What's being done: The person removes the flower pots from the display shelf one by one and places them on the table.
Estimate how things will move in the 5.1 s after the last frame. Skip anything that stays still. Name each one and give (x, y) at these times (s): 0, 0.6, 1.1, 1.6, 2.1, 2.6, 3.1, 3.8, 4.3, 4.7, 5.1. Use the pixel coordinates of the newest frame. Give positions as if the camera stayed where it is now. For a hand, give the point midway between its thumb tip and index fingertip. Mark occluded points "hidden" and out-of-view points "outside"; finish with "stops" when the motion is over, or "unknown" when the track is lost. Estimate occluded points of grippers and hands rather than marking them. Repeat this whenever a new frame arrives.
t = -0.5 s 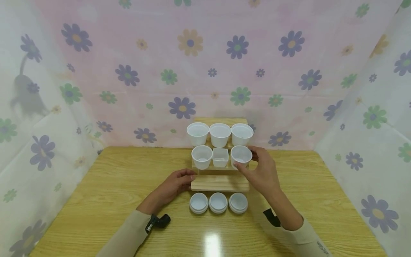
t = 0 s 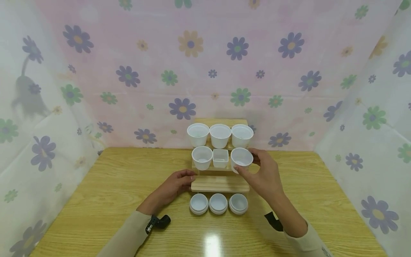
round white flower pot: (241, 158) (236, 165) (229, 171) (221, 179) (214, 188) (206, 200) (197, 212) (194, 219) stops
right hand: (237, 159) (231, 166) (225, 172) (217, 180) (209, 189) (200, 201) (191, 213) (189, 220) (189, 223) (189, 222) (192, 212)

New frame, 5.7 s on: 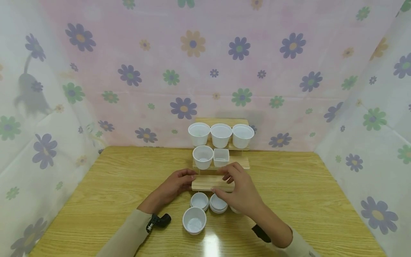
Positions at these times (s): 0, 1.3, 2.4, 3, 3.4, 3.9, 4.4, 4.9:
small square white flower pot: (221, 158) (221, 157) (222, 158) (223, 160) (223, 164) (223, 172) (224, 181) (224, 190)
right hand: (211, 181) (219, 158) (221, 158) (221, 160) (221, 165) (222, 174) (222, 183) (223, 192)

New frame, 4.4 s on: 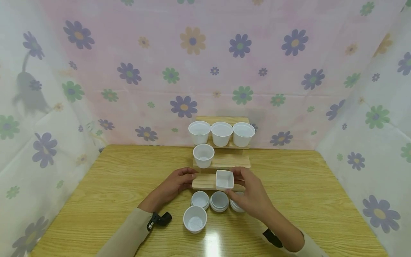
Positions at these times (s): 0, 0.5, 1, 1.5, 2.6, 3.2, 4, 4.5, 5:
small square white flower pot: (224, 180) (225, 188) (225, 200) (222, 210) (219, 220) stops
right hand: (223, 182) (224, 191) (224, 202) (220, 211) (218, 222) (218, 222) (222, 197) (219, 179) (216, 168)

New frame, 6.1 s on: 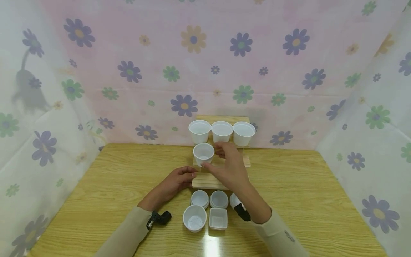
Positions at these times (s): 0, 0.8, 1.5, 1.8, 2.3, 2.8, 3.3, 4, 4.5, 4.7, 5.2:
round white flower pot: (204, 154) (203, 154) (204, 154) (207, 156) (212, 160) (216, 166) (221, 172) (228, 182) (232, 190) (234, 194) (237, 202)
right hand: (203, 156) (199, 154) (201, 155) (203, 156) (207, 160) (211, 167) (216, 173) (222, 183) (227, 190) (228, 193) (231, 202)

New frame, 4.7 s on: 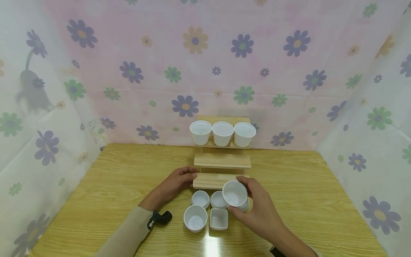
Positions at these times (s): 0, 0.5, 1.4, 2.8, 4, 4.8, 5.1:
round white flower pot: (234, 194) (238, 202) (244, 216) (242, 219) stops
right hand: (229, 193) (231, 203) (237, 217) (235, 221) (244, 192) (250, 170) (250, 161)

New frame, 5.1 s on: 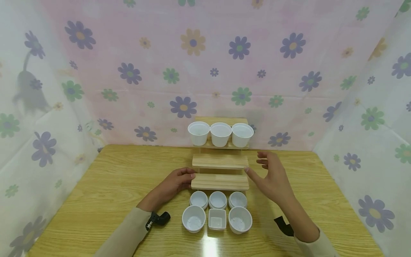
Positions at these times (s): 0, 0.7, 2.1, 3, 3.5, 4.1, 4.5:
wide-rimmed round white flower pot: (242, 134) (242, 134) (242, 134) (244, 133) (248, 134) (252, 139) (252, 144)
right hand: (247, 161) (246, 145) (242, 134) (241, 135) (245, 135) (249, 141) (249, 146)

